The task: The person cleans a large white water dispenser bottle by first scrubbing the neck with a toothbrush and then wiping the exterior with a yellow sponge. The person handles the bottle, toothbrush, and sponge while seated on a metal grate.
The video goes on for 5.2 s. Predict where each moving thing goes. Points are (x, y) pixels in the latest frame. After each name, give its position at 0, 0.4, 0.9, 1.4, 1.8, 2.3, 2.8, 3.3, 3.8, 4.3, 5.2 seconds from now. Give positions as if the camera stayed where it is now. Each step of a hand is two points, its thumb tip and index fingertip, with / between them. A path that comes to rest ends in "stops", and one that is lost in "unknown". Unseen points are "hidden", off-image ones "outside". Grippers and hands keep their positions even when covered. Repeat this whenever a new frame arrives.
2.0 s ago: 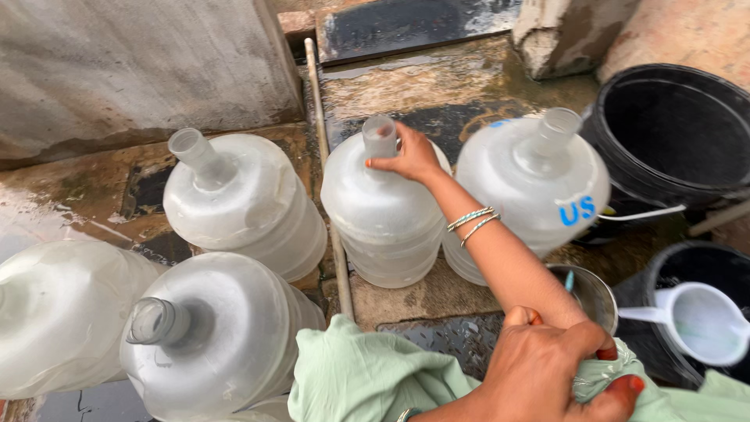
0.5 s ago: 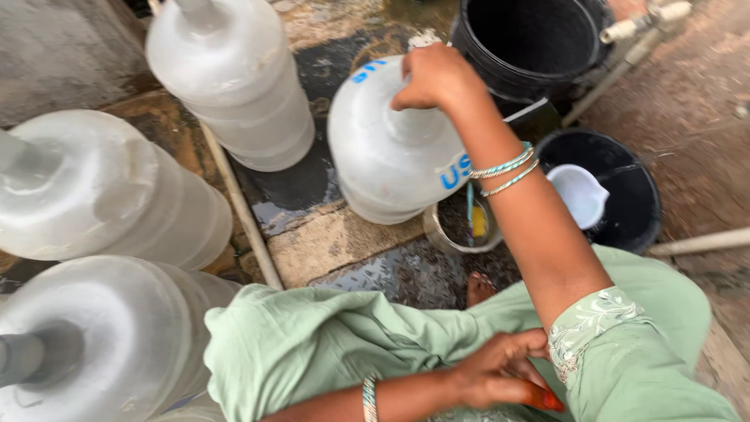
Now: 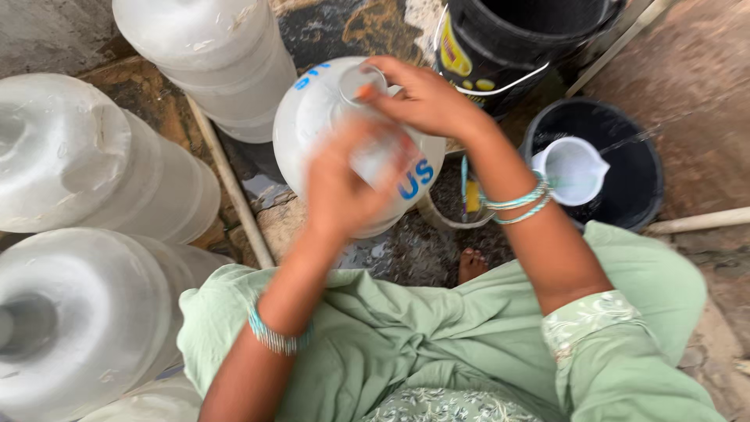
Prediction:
large water bottle with blue US lettering: (355, 147) (378, 103) (375, 73) (374, 91) (376, 116) (386, 121) (386, 135) (399, 145) (401, 156) (391, 159) (386, 157)
handful of dark gravel: hidden hidden hidden (452, 197) (480, 178) (480, 178) (479, 183) (519, 152) (506, 59) (478, 60) hidden
left hand: (403, 156)/(394, 128) (380, 90)/(330, 57) (382, 94)/(331, 71) (386, 88)/(329, 57) (392, 87)/(350, 50) (408, 96)/(374, 57) (421, 109)/(396, 63) (446, 114)/(421, 64) (458, 119)/(429, 72) (454, 127)/(431, 76) (464, 126)/(436, 73)
right hand: (364, 106)/(364, 71) (454, 186)/(453, 181) (433, 198)/(434, 178) (438, 199)/(441, 186) (489, 156)/(471, 164) (485, 159)/(476, 162) (486, 169)/(485, 166) (540, 138)/(539, 127) (545, 24)/(525, 13) (515, 8)/(485, 14) outside/(450, 22)

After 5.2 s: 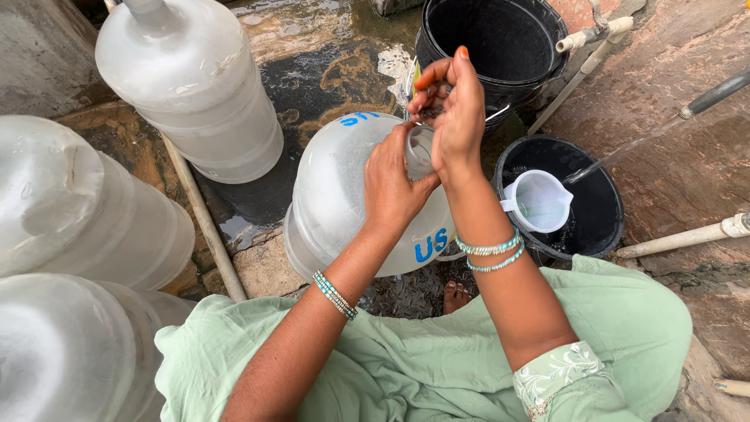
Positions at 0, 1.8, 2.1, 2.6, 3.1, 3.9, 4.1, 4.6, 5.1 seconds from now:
large water bottle with blue US lettering: (369, 199) (354, 182) (344, 178) (344, 178) (344, 178) (344, 178) (344, 178) (344, 178) (334, 188)
handful of dark gravel: hidden hidden hidden (423, 249) (425, 230) (448, 222) (452, 221) (457, 222) (382, 75)
left hand: (441, 171)/(414, 124) (357, 169)/(313, 125) (309, 227)/(258, 187) (402, 293)/(396, 284) (406, 295)/(400, 290) (456, 216)/(454, 208) (454, 185)/(437, 186) (289, 108)/(282, 90) (294, 100)/(327, 90)
right hand: (469, 51)/(427, 82) (419, 249)/(415, 224) (413, 256)/(411, 243) (414, 235)/(409, 239) (424, 211)/(420, 223) (457, 206)/(453, 207) (460, 207)/(455, 208) (464, 200)/(462, 199) (400, 42)/(387, 41)

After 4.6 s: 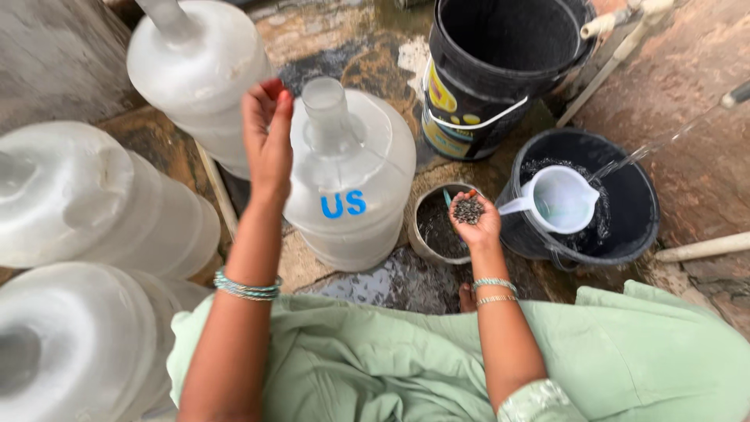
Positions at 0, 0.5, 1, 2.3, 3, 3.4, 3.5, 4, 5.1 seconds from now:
large water bottle with blue US lettering: (347, 178) (337, 172) (329, 172) (331, 166) (327, 184) (322, 186) (324, 185) (324, 195) (317, 187)
teal and purple toothbrush: (446, 198) (446, 198) (446, 198) (446, 198) (444, 204) (443, 207) (440, 211) (306, 36) (293, 85)
handful of dark gravel: (469, 210) (380, 59) (337, 56) hidden hidden hidden hidden hidden hidden
left hand: (285, 92)/(280, 76) (294, 87)/(328, 76) (297, 89)/(329, 79) (323, 104)/(320, 72) (346, 129)/(308, 109) (277, 90)/(303, 92) (259, 84)/(309, 88) (266, 86)/(327, 85) (310, 113)/(316, 108)
right hand: (477, 188)/(474, 186) (397, 25)/(384, 24) (352, 18)/(327, 39) (451, 207)/(448, 202) (431, 224)/(420, 210) (440, 203)/(441, 202) (439, 202)/(445, 196) (345, 11)/outside (532, 191)/(549, 157)

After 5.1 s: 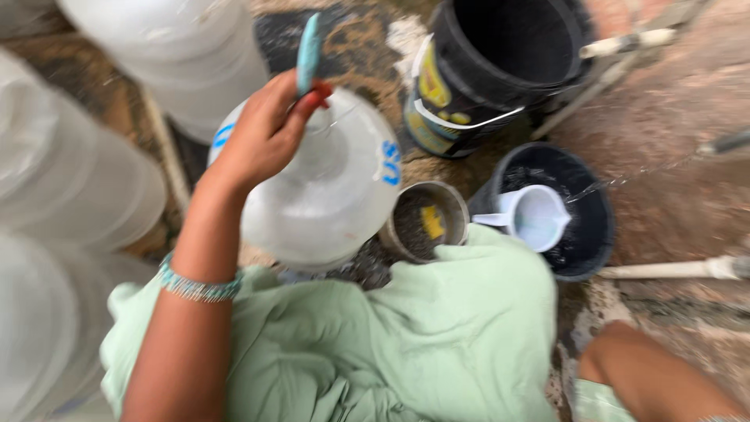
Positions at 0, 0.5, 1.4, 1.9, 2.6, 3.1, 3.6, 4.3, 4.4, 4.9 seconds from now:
large water bottle with blue US lettering: (311, 178) (330, 173) (330, 194) (327, 199) (326, 191) (326, 186) stops
teal and purple toothbrush: (308, 64) (308, 63) (339, 76) (352, 100) (360, 63) (334, 83) (320, 94) (332, 104) (349, 83) (318, 109)
left hand: (317, 97)/(325, 91) (317, 99)/(328, 86) (337, 108)/(346, 82) (370, 157)/(363, 72) (358, 157)/(348, 95) (359, 159)/(345, 108) (354, 159)/(343, 103) (358, 161)/(347, 103) (359, 161)/(349, 106) (352, 155)/(343, 109)
right hand: (549, 225)/(571, 192) (591, 161)/(628, 114) (511, 47)/(518, 4) (356, 61)/(356, 63) (369, 20)/(356, 32) (344, 29)/(336, 48) (320, 52)/(317, 69) (321, 62)/(321, 80) (359, 21)/(349, 44) (312, 92)/(309, 89)

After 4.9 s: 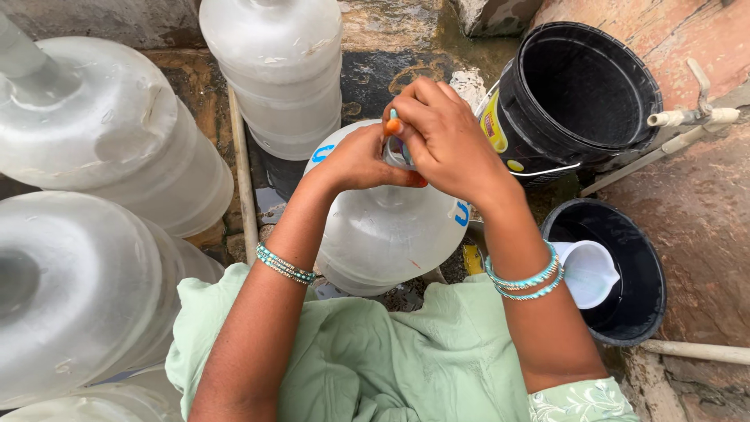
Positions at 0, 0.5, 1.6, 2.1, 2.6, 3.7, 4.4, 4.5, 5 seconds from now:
teal and purple toothbrush: (401, 143) (408, 145) (410, 137) (406, 141) (402, 143) (401, 153) (441, 134) (449, 131) (452, 124)
left hand: (416, 187)/(411, 145) (420, 189)/(412, 140) (421, 190)/(412, 144) (421, 189)/(415, 137) (420, 187)/(412, 141) (419, 186)/(410, 139) (421, 184)/(412, 132) (420, 182)/(412, 130) (420, 182)/(411, 126)
right hand: (400, 129)/(397, 126) (403, 100)/(404, 119) (428, 85)/(417, 97) (425, 87)/(415, 100) (425, 92)/(414, 105) (400, 106)/(396, 122) (460, 95)/(445, 120) (485, 91)/(461, 116) (476, 80)/(459, 105)

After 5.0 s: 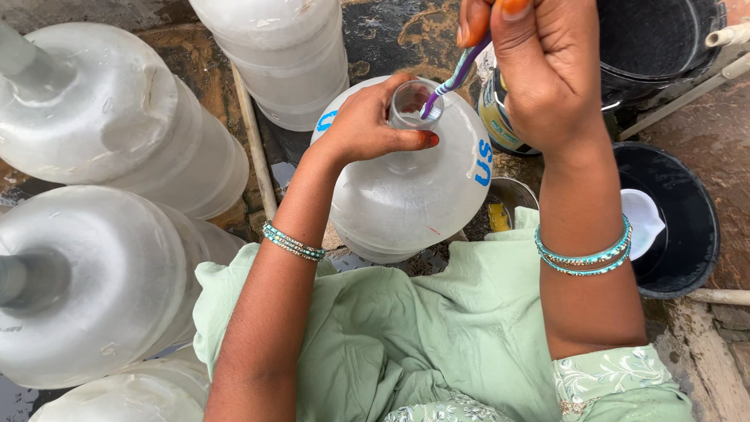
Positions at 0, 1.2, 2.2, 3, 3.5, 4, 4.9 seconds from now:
large water bottle with blue US lettering: (401, 170) (391, 174) (390, 173) (391, 177) (387, 175) (388, 182) (388, 182)
teal and purple toothbrush: (459, 70) (455, 64) (447, 70) (409, 104) (406, 101) (405, 103) (459, 84)
left hand: (429, 143)/(418, 80) (412, 151)/(422, 101) (404, 153)/(422, 98) (401, 151)/(421, 86) (424, 139)/(397, 85) (402, 167)/(417, 99) (396, 171)/(417, 118)
right hand: (487, 11)/(467, 46) outside/(477, 26) (472, 8)/(457, 35) (397, 57)/(403, 77) (396, 60)/(404, 81) (399, 47)/(400, 72) (492, 11)/(473, 44)

